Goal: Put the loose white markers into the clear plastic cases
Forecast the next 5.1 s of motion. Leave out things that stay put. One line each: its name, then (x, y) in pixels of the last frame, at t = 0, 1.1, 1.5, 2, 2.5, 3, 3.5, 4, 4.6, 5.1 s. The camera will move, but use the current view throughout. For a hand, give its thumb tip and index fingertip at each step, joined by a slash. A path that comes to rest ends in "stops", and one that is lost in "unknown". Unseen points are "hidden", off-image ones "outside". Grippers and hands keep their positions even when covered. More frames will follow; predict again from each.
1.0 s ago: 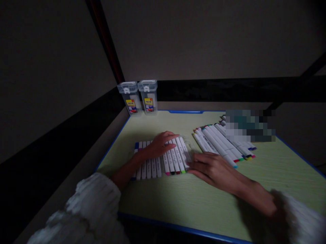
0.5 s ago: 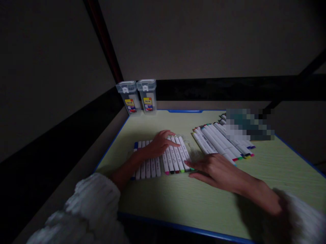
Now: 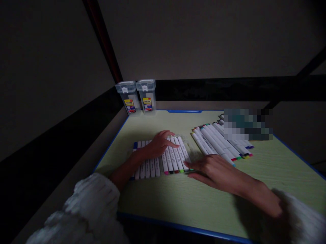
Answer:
flat clear marker case: (161, 157) (161, 156) (161, 153) (163, 149) (167, 148) (175, 147) (179, 148) (179, 150) (172, 154) (172, 154)
left hand: (165, 145)/(178, 148) (141, 133)/(134, 140) (141, 130)/(138, 133) (139, 119)/(142, 116) (145, 115)/(150, 114) (155, 123)/(163, 116) (167, 135)/(174, 130) (171, 147)/(173, 132) (170, 149)/(169, 131) (170, 149)/(168, 132)
right hand: (189, 175)/(185, 167) (189, 168)/(198, 170) (189, 168)/(196, 169) (187, 170)/(193, 170) (185, 167)/(178, 152) (201, 154)/(183, 141) (205, 140)/(192, 134) (195, 146)/(196, 136) (192, 155)/(188, 145) (191, 163)/(186, 152)

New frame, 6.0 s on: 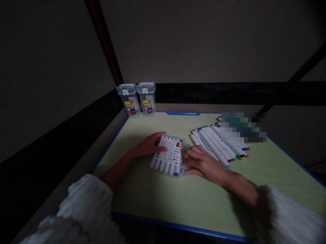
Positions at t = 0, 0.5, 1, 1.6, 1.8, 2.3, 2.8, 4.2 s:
left hand: (168, 151)/(167, 133) (169, 151)/(169, 135) (170, 153)/(172, 137) (170, 152)/(171, 137) (169, 147)/(169, 138) (173, 149)/(175, 141) stops
right hand: (184, 176)/(183, 167) (183, 176)/(183, 174) (180, 183)/(189, 183) (176, 181)/(189, 184) (174, 176)/(177, 176) (188, 169)/(183, 158) (192, 174)/(183, 151) (192, 164)/(182, 153)

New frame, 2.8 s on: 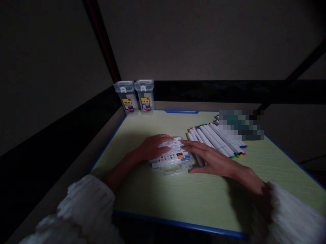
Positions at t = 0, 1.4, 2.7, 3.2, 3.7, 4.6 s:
flat clear marker case: (170, 155) (171, 155) (171, 155) (172, 153) (174, 149) (146, 127)
left hand: (170, 149)/(175, 140) (171, 149)/(174, 140) (159, 182)/(170, 143) (158, 172)/(169, 141) (146, 154)/(169, 145) (136, 121)/(139, 122)
right hand: (191, 172)/(181, 149) (191, 162)/(181, 151) (191, 162)/(180, 150) (191, 162)/(181, 146) (190, 154)/(188, 146) (195, 142)/(190, 135)

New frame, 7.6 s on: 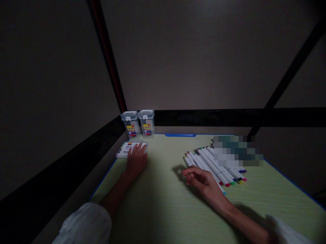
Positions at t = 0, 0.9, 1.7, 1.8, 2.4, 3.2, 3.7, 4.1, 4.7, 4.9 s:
tall clear plastic case with lid: (131, 125) (131, 123) (127, 116) (127, 116) (158, 151) (178, 169) (181, 166) (176, 165) stops
left hand: (146, 154)/(146, 146) (137, 122)/(129, 113) (135, 119)/(124, 109) (136, 121)/(123, 109) (159, 166)/(162, 156) (180, 195)/(191, 199) (178, 187)/(174, 157) (182, 195)/(177, 165) (176, 186)/(179, 170) (177, 187)/(180, 170)
right hand: (186, 176)/(181, 175) (186, 175)/(182, 175) (188, 175)/(183, 174) (188, 175)/(183, 174) (190, 171)/(186, 165) (196, 170)/(186, 162) (202, 166)/(186, 155) (196, 171)/(184, 158) (191, 171)/(183, 161) (188, 179)/(182, 160)

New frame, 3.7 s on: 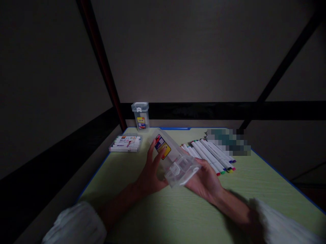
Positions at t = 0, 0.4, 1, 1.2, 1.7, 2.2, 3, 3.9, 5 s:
tall clear plastic case with lid: (174, 158) (169, 157) (167, 155) (167, 157) (166, 159) (166, 161) (166, 160) (166, 161) (164, 158)
left hand: (171, 178)/(166, 150) (174, 185)/(170, 157) (169, 177)/(171, 162) (169, 178)/(172, 162) (169, 180)/(172, 161) (170, 170)/(168, 165) (171, 168)/(170, 167) (166, 155)/(167, 161) (162, 155)/(166, 154)
right hand: (194, 157)/(179, 147) (188, 162)/(177, 150) (184, 162)/(176, 153) (180, 170)/(175, 153) (176, 174)/(173, 161) (174, 176)/(172, 164) (174, 176)/(172, 164) (174, 176)/(171, 164) (179, 179)/(173, 170)

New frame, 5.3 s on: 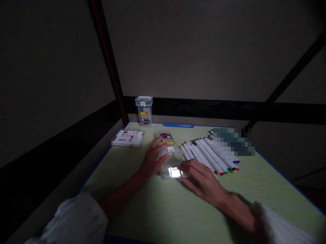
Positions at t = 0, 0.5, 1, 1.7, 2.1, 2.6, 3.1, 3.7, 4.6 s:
white marker with yellow ends: (188, 165) (188, 165) (188, 165) (188, 165) (188, 165) (190, 165) (192, 160) (187, 158) (185, 160)
left hand: (168, 155)/(169, 145) (164, 149)/(161, 140) (163, 147)/(159, 137) (163, 146)/(159, 138) (163, 147)/(159, 139) (164, 149)/(160, 138) (163, 149)/(159, 139) (159, 147)/(157, 140) (158, 147)/(159, 150)
right hand: (181, 180)/(178, 173) (178, 187)/(178, 185) (175, 185)/(179, 186) (190, 162)/(193, 166) (186, 168)/(195, 171) (189, 167)/(195, 174) (192, 162)/(197, 171) (190, 165)/(193, 168) (187, 165)/(189, 166)

